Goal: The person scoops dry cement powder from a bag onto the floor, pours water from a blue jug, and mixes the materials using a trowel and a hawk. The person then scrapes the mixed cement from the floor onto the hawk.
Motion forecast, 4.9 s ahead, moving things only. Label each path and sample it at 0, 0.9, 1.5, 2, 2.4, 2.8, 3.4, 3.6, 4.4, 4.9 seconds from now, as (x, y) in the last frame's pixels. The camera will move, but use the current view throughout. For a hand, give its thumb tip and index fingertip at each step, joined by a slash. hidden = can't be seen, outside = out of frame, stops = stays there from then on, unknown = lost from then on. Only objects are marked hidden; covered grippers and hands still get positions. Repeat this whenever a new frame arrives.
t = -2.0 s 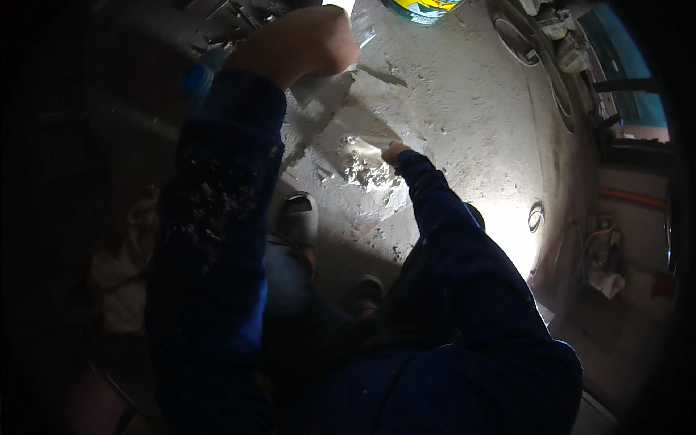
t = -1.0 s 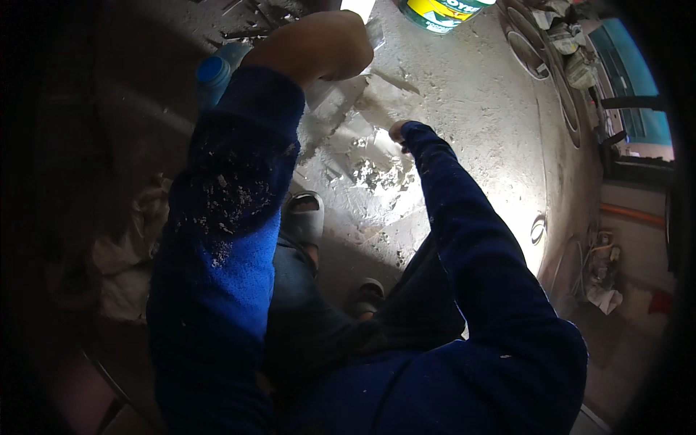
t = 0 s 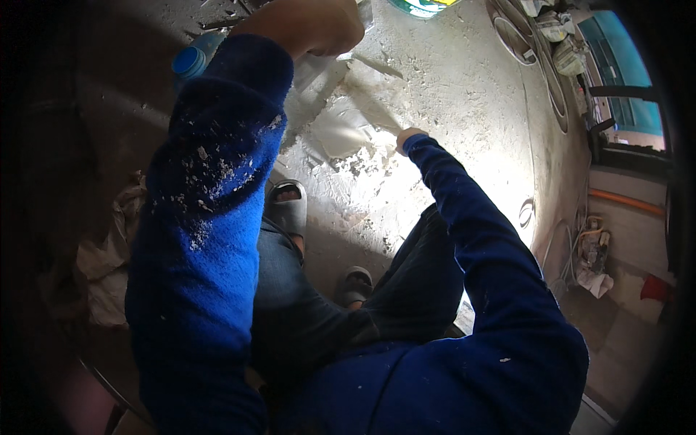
metal putty knife (trowel): (382, 136) (383, 140) (359, 149) (361, 153) (365, 163) (359, 153) (363, 145) (368, 145) (427, 127) (445, 129)
dark square metal plate (hawk): (364, 15) (361, 12) (357, 20) (365, 15) (379, 28) (369, 34) (362, 38) (349, 28) (349, 84) (428, 82)
left hand: (339, 36)/(324, 38) (330, 27)/(324, 27) (332, 35)/(328, 32) (341, 28)/(340, 26) (356, 24)/(353, 17) (337, 43)/(332, 36) (322, 50)/(325, 41) (320, 43)/(322, 30) (341, 60)/(347, 67) (428, 62)/(445, 74)
right hand: (399, 144)/(403, 141) (398, 150)/(405, 152) (372, 146)/(379, 151) (367, 169)/(369, 162) (378, 181)/(377, 172) (366, 172)/(367, 162) (369, 167)/(371, 159) (375, 161)/(379, 156) (440, 158)/(422, 154) (447, 174)/(446, 142)

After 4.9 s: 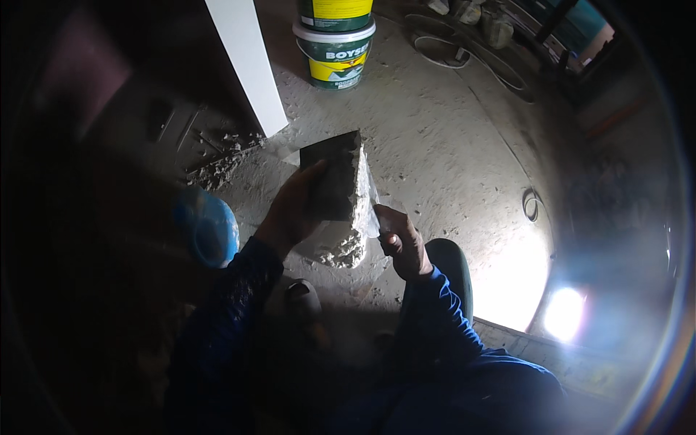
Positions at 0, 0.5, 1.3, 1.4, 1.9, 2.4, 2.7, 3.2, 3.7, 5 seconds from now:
metal putty knife (trowel): (368, 201) (375, 177) (361, 186) (355, 187) (353, 191) (350, 202) (397, 177) (352, 197) (384, 173) (370, 189)
dark square metal plate (hawk): (331, 176) (339, 182) (171, 137) (171, 138) (243, 147) (268, 165) (279, 158) (307, 157) (309, 156) (301, 155)
left hand: (321, 163)/(342, 160) (320, 169)/(336, 164) (161, 154)/(172, 127) (163, 153)/(175, 130) (241, 153)/(247, 176) (255, 144)/(276, 153) (251, 141)/(275, 142) (275, 139)/(299, 140) (288, 136)/(301, 134) (280, 136)/(290, 139)
right hand: (382, 237)/(377, 209) (391, 210)/(389, 190) (378, 216)/(375, 201) (373, 220)/(372, 205) (381, 238)/(358, 217) (395, 257)/(360, 229) (426, 233)/(391, 210) (368, 242)/(369, 213) (404, 216)/(401, 194) (394, 224)/(389, 205)

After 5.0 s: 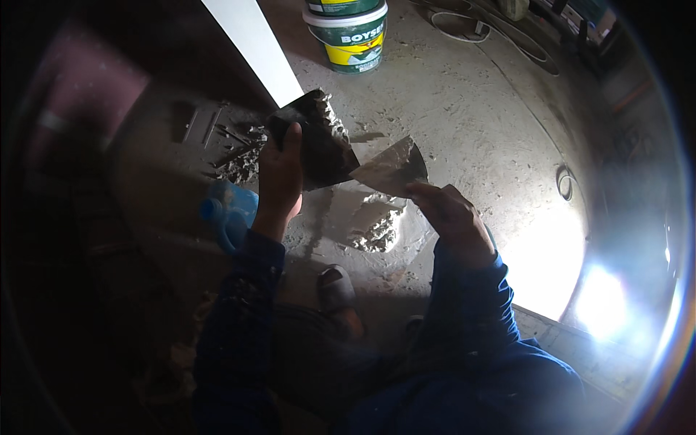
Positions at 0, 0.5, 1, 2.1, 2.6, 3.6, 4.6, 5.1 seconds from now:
metal putty knife (trowel): (394, 171) (394, 159) (378, 148) (289, 121) (289, 107) (342, 90) (372, 136) (372, 139)
dark square metal plate (hawk): (319, 141) (326, 147) (316, 139) (236, 157) (225, 160) (274, 113) (290, 124) (316, 121)
left hand: (295, 124)/(306, 126) (311, 128)/(318, 126) (281, 127)/(305, 118) (219, 155)/(231, 159) (202, 167)/(212, 165) (245, 112)/(263, 97) (251, 118)/(273, 103) (284, 109)/(310, 97)
right hand: (421, 205)/(414, 186) (428, 192)/(419, 177) (403, 177)/(395, 164) (321, 148)/(308, 135) (304, 120)/(302, 107) (376, 117)/(342, 125) (388, 168)/(380, 180) (386, 135)/(365, 176)

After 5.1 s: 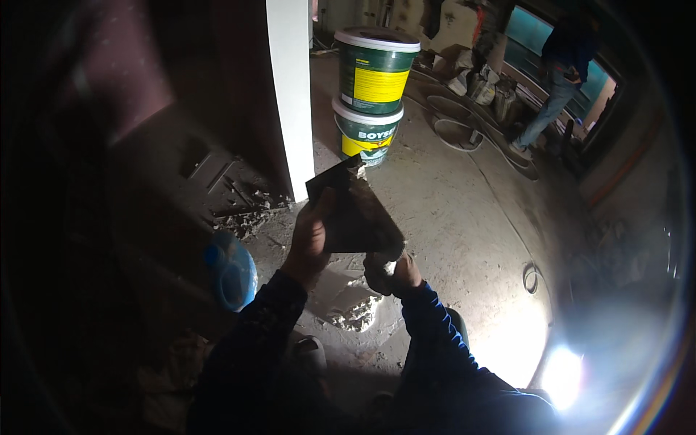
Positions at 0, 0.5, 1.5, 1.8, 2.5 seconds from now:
metal putty knife (trowel): (382, 233) (383, 234) (400, 253) (379, 287) (365, 278)
dark square metal plate (hawk): (346, 209) (344, 210) (340, 247) (336, 270) hidden
left hand: (324, 192)/(345, 188) (326, 193)/(347, 191) (330, 233)/(337, 236) (334, 276)/(335, 277) (313, 247)/(310, 245)
right hand: (393, 231)/(369, 261) (379, 250)/(370, 255) (406, 264)/(406, 280) (390, 301)/(395, 315) (377, 293)/(382, 296)

